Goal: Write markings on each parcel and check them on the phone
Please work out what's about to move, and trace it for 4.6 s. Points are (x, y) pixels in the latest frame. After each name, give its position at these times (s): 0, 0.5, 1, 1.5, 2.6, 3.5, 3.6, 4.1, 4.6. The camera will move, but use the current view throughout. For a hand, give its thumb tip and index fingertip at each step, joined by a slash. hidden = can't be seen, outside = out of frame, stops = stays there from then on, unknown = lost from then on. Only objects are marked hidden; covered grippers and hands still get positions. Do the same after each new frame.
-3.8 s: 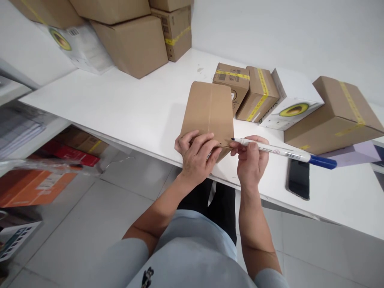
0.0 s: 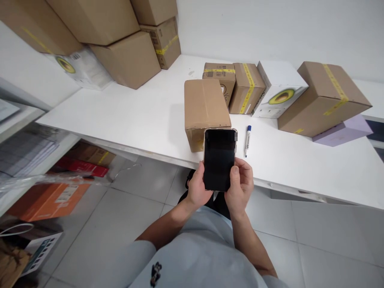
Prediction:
black smartphone: (219, 159) (218, 157) (220, 157) (222, 157) (222, 157) (222, 156) (222, 156) (229, 155) (272, 156)
left hand: (202, 158)/(218, 157) (201, 158)/(218, 155) (202, 157)/(215, 153) (204, 157)/(217, 153) (205, 155)/(219, 154) (206, 153)/(219, 152) (206, 154)/(218, 152) (215, 156)/(226, 151) (226, 166)/(235, 158)
right hand: (233, 167)/(234, 160) (233, 166)/(233, 157) (233, 167)/(236, 156) (235, 165)/(236, 155) (234, 165)/(237, 155) (233, 164)/(237, 153) (233, 164)/(236, 153) (214, 180)/(245, 153) (253, 165)/(288, 159)

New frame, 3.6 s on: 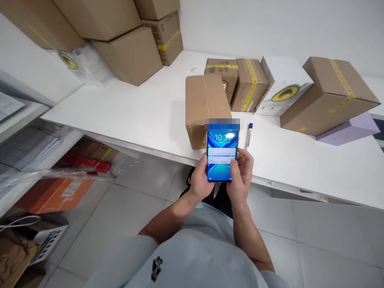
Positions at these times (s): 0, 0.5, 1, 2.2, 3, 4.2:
plain brown cardboard box with clear tape: (206, 106) (206, 106) (206, 106) (203, 114) outside (345, 120)
black smartphone: (222, 153) (229, 152) (273, 154) (268, 154) stops
printed Centrum box with yellow tape: (223, 74) (223, 74) (223, 74) (223, 74) (223, 74) (200, 77)
left hand: (207, 151)/(219, 150) (215, 153)/(226, 148) (226, 163)/(235, 156) (193, 162)/(196, 144) (195, 138)/(198, 129) (198, 80)/(195, 70)
right hand: (233, 161)/(236, 150) (214, 176)/(246, 150) (254, 163)/(290, 157) (194, 149)/(235, 121) outside unknown

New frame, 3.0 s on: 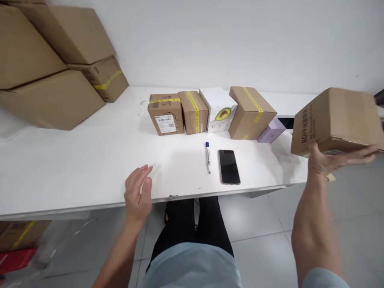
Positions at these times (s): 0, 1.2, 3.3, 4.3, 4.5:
plain brown cardboard box with clear tape: (337, 122) (267, 127) stops
printed Centrum box with yellow tape: (166, 114) (146, 114) (134, 181) (145, 190) (153, 186)
left hand: (150, 178)/(153, 166) (146, 116)/(140, 107) (115, 203)/(112, 195) (127, 210)/(110, 189) (129, 208)/(111, 188)

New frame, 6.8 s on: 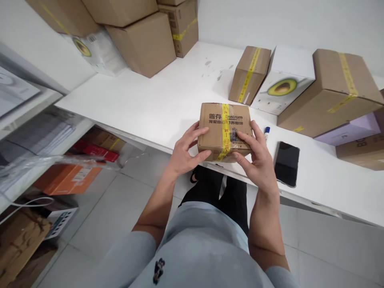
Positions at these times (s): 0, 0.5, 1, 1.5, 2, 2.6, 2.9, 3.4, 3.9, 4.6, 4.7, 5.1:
white marker with blue cap: (266, 136) (266, 136) (265, 143) (276, 135) (267, 153) hidden hidden hidden (253, 156) (239, 159) stops
printed Centrum box with yellow tape: (225, 132) (224, 130) (226, 129) (221, 131) (219, 131) (218, 129) (217, 129) (218, 129) (220, 130) (221, 130) (222, 129) (227, 126)
left hand: (210, 153)/(208, 130) (213, 152)/(208, 133) (215, 151)/(209, 132) (215, 151)/(209, 131) (216, 151)/(209, 131) (217, 150)/(209, 130) (217, 150)/(208, 131) (216, 150)/(208, 130) (216, 150)/(209, 130) (217, 150)/(209, 129) (217, 147)/(210, 127) (211, 142)/(197, 121)
right hand: (234, 153)/(237, 133) (239, 151)/(238, 130) (263, 134)/(267, 129) (275, 136)/(274, 141) (254, 134)/(251, 124) (233, 136)/(234, 143) (230, 137)/(231, 144) (242, 134)/(241, 139) (260, 144)/(256, 136) (269, 164)/(304, 160) (268, 166)/(303, 161) (278, 170)/(312, 165)

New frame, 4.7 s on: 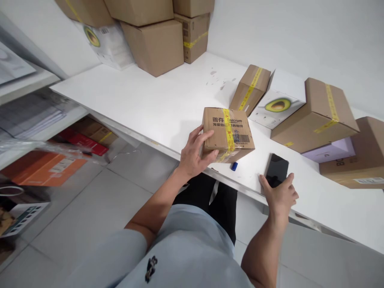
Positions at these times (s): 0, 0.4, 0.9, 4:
black smartphone: (277, 171) (283, 174) (257, 181) (223, 171)
left hand: (217, 151)/(212, 131) (212, 145)/(202, 124) (228, 185)/(236, 168) unknown
right hand: (260, 175)/(291, 173) (269, 179)/(299, 178) (236, 195)/(269, 174) (230, 176)/(238, 168)

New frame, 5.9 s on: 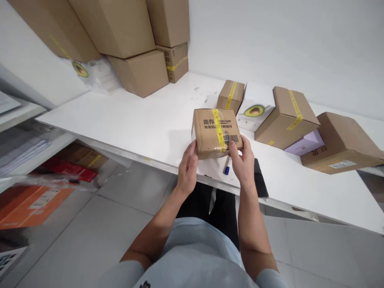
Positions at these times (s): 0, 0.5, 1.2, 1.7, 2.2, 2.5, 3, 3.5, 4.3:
printed Centrum box with yellow tape: (217, 133) (344, 202) (347, 201) outside (370, 164) (362, 156) (331, 138) (318, 133) (318, 133)
narrow brown box with yellow tape: (230, 97) (230, 97) (230, 97) (230, 97) (230, 97) (225, 97) (206, 98) (183, 100) (187, 129)
left hand: (194, 154)/(194, 138) (297, 228)/(300, 203) (304, 242)/(309, 213) (224, 185)/(232, 178) (220, 98)/(214, 88) (229, 90)/(223, 86) unknown
right hand: (231, 140)/(234, 133) (341, 233)/(362, 242) (310, 209)/outside (352, 184)/outside unknown

